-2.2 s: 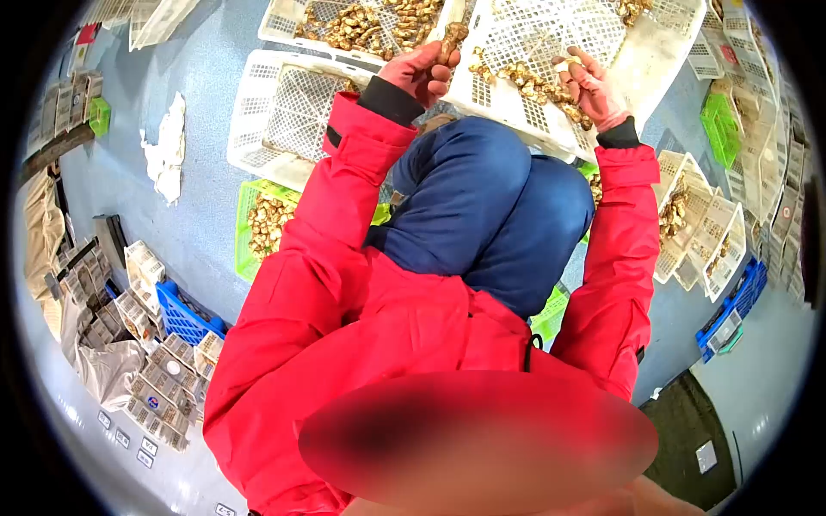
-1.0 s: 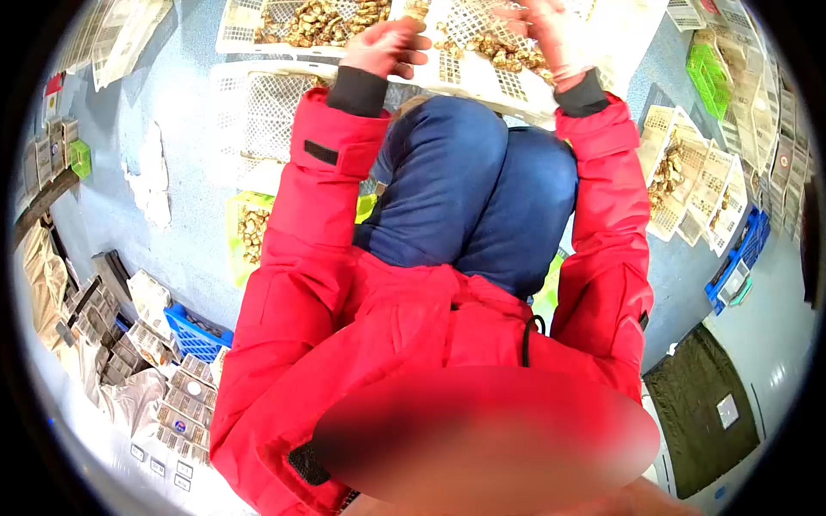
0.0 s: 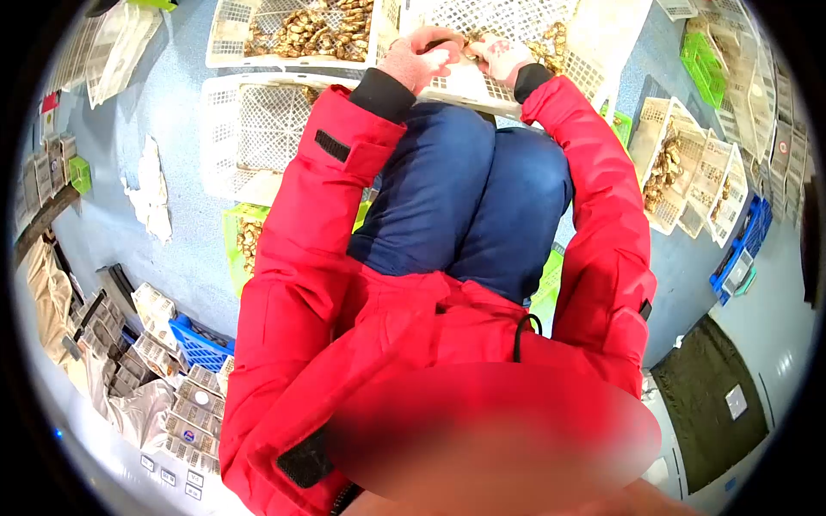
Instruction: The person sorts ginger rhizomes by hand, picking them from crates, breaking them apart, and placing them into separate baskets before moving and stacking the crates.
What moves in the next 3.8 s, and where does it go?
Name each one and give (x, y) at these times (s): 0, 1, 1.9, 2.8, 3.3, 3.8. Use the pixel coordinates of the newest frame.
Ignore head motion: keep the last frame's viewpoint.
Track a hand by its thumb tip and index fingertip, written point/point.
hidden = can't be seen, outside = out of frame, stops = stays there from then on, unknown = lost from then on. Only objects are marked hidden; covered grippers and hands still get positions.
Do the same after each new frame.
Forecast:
plump ginger piece: (475, 49) (534, 24) (408, 23) hidden hidden hidden
knobby yellow ginger piece: hidden hidden (553, 36) (405, 42) (440, 34) (444, 29)
left hand: (451, 49)/(456, 34) (435, 17)/(463, 21) (419, 36)/(440, 32) (413, 62)/(433, 48) (423, 43)/(445, 37) (434, 44)/(437, 24)
right hand: (481, 59)/(474, 46) (561, 31)/(540, 6) (561, 52)/(551, 40) (458, 1)/outside (475, 25)/outside (470, 34)/outside

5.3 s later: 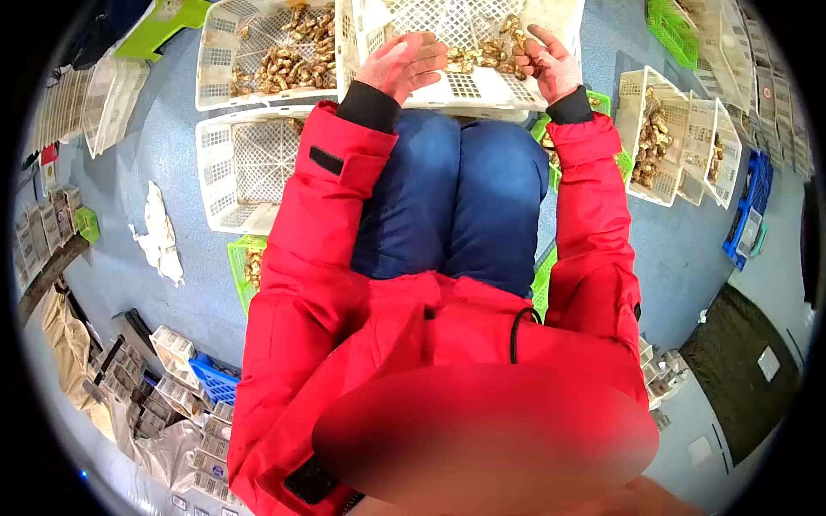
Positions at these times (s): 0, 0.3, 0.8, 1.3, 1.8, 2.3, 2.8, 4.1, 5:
small ginger piece: (515, 34) (467, 50) (405, 35) (422, 42) (405, 43) (390, 47) (415, 48) (466, 42) (462, 45)
knobby ginger rhizome: hidden hidden hidden (452, 33) (430, 30) (406, 31) (436, 31) (494, 32) (487, 32)
pale oblong ginger piece: hidden hidden hidden hidden hidden hidden (512, 37) (517, 79) (515, 77)
left hand: (411, 41)/(430, 38) (451, 40)/(460, 32) (400, 50)/(414, 29) (437, 43)/(447, 38) (416, 46)/(420, 40) (399, 48)/(406, 41) (429, 52)/(432, 49) (489, 42)/(510, 30) (484, 46)/(503, 33)
right hand: (534, 46)/(528, 28) (500, 40)/(491, 20) (501, 18)/(516, 15) (469, 33)/(456, 15) (514, 25)/(517, 19) (507, 29)/(507, 28) (527, 47)/(514, 13) (535, 75)/(521, 54) (535, 77)/(515, 56)

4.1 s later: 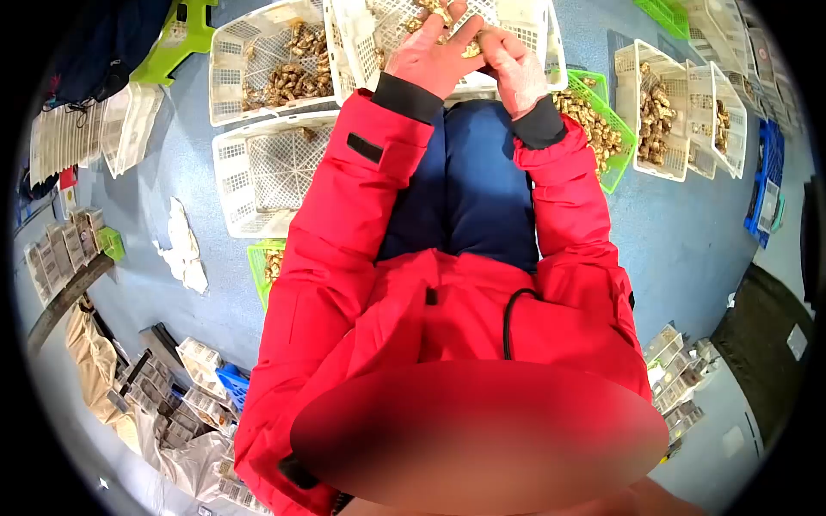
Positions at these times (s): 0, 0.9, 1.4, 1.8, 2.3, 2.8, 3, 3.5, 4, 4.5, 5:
small ginger piece: (414, 23) (412, 26) (416, 27) (414, 27) (402, 30) (310, 62) (303, 66) (297, 77) (322, 65) (349, 55) (355, 57)
knobby ginger rhizome: (436, 10) (430, 11) (432, 9) (430, 11) (418, 10) (317, 34) (332, 20) (373, 0) hidden hidden hidden
left hand: (433, 19)/(451, 7) (429, 23)/(446, 10) (429, 23)/(443, 11) (427, 24)/(440, 14) (415, 32)/(428, 21) (319, 57)/(335, 44) (307, 59)/(334, 43) (305, 70)/(323, 57) (309, 56)/(315, 27) (317, 56)/(336, 31) (331, 45)/(353, 35)
right hand: (492, 45)/(480, 30) (493, 46)/(474, 33) (497, 43)/(492, 25) (509, 35)/(481, 27) (486, 27)/(483, 13) (331, 31)/(319, 12) (337, 8)/outside outside (331, 62)/(322, 39) (377, 37)/(363, 26) (477, 41)/(478, 25)

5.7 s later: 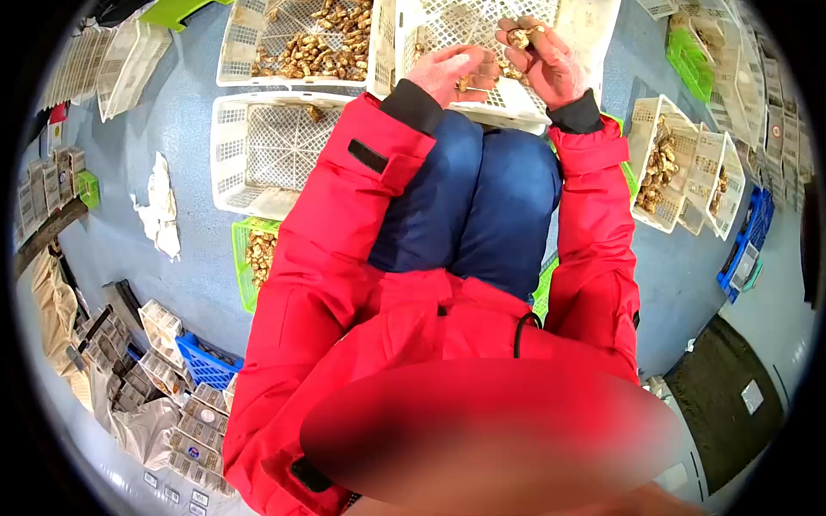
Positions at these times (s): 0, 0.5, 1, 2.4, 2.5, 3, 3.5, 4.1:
small ginger piece: (462, 83) (454, 72) (440, 72) hidden hidden hidden (385, 70) hidden
golden ginger rhizome: (520, 37) (529, 44) (536, 48) (434, 39) (397, 29) (435, 31) hidden hidden
left hand: (476, 51)/(488, 53) (453, 43)/(471, 44) (436, 43)/(455, 44) (429, 54)/(433, 52) (387, 40)/(403, 45) (421, 43)/(431, 36) (384, 40)/(397, 38) (467, 51)/(466, 43)
right hand: (547, 35)/(523, 21) (556, 79)/(563, 63) (558, 56)/(539, 48) (482, 43)/(481, 25) (477, 57)/(471, 44) (483, 28)/(473, 17) (495, 65)/(497, 54) (492, 50)/(477, 33)

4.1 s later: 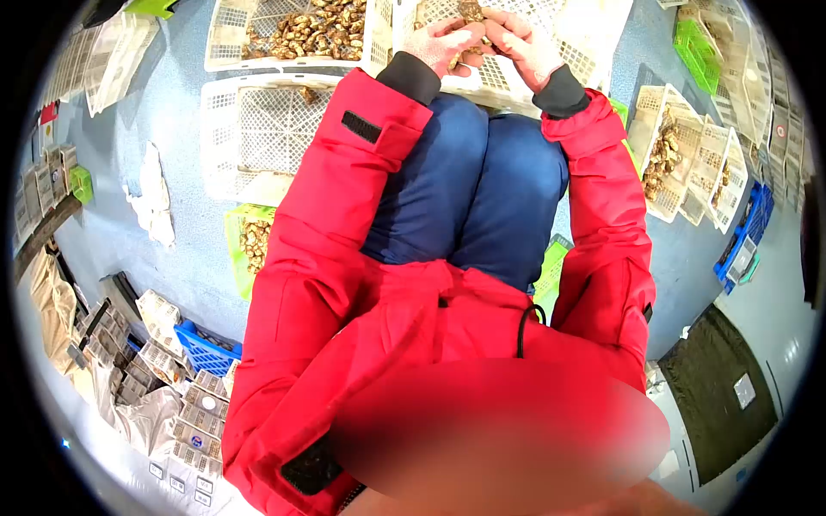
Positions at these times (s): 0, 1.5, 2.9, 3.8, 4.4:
left hand: (473, 32)/(471, 23) (350, 12)/(374, 2) (430, 21)/(447, 18) (481, 29)/(485, 16) (482, 39)/(486, 13)
right hand: (501, 31)/(484, 12) (512, 51)/(511, 40) (534, 56)/(531, 49) (509, 40)/(501, 4) (518, 38)/(515, 3)

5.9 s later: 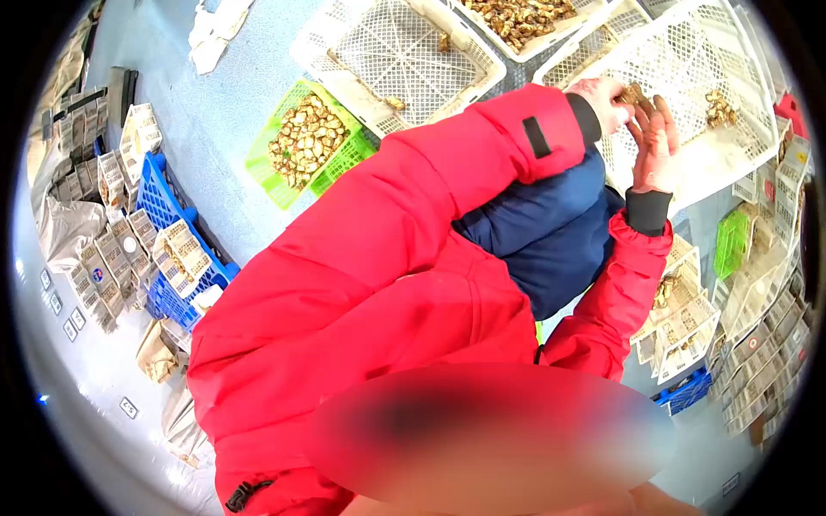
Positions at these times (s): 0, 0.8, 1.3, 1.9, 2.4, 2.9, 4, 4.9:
dark knobby ginger rhizome: (634, 97) (499, 58) (544, 64) hidden hidden hidden hidden hidden
tan ginger piece: hidden (612, 129) (612, 129) (624, 131) (616, 109) (613, 104) (622, 128) (609, 102)
rounded ginger piece: hidden hidden hidden hidden (613, 124) (615, 123) (664, 134) (688, 151)
left hand: (627, 111)/(622, 99) (507, 62)/(511, 64) (549, 78)/(549, 65) (510, 74)/(511, 74) (607, 98)/(610, 100) (604, 82)/(610, 91) (625, 102)/(623, 106) (615, 78)/(617, 87)
right hand: (661, 117)/(657, 100) (676, 170)/(678, 166) (644, 169)/(652, 165) (625, 141)/(632, 132) (625, 121)/(625, 111) (622, 128)/(620, 120) (658, 141)/(663, 125) (683, 149)/(685, 134)

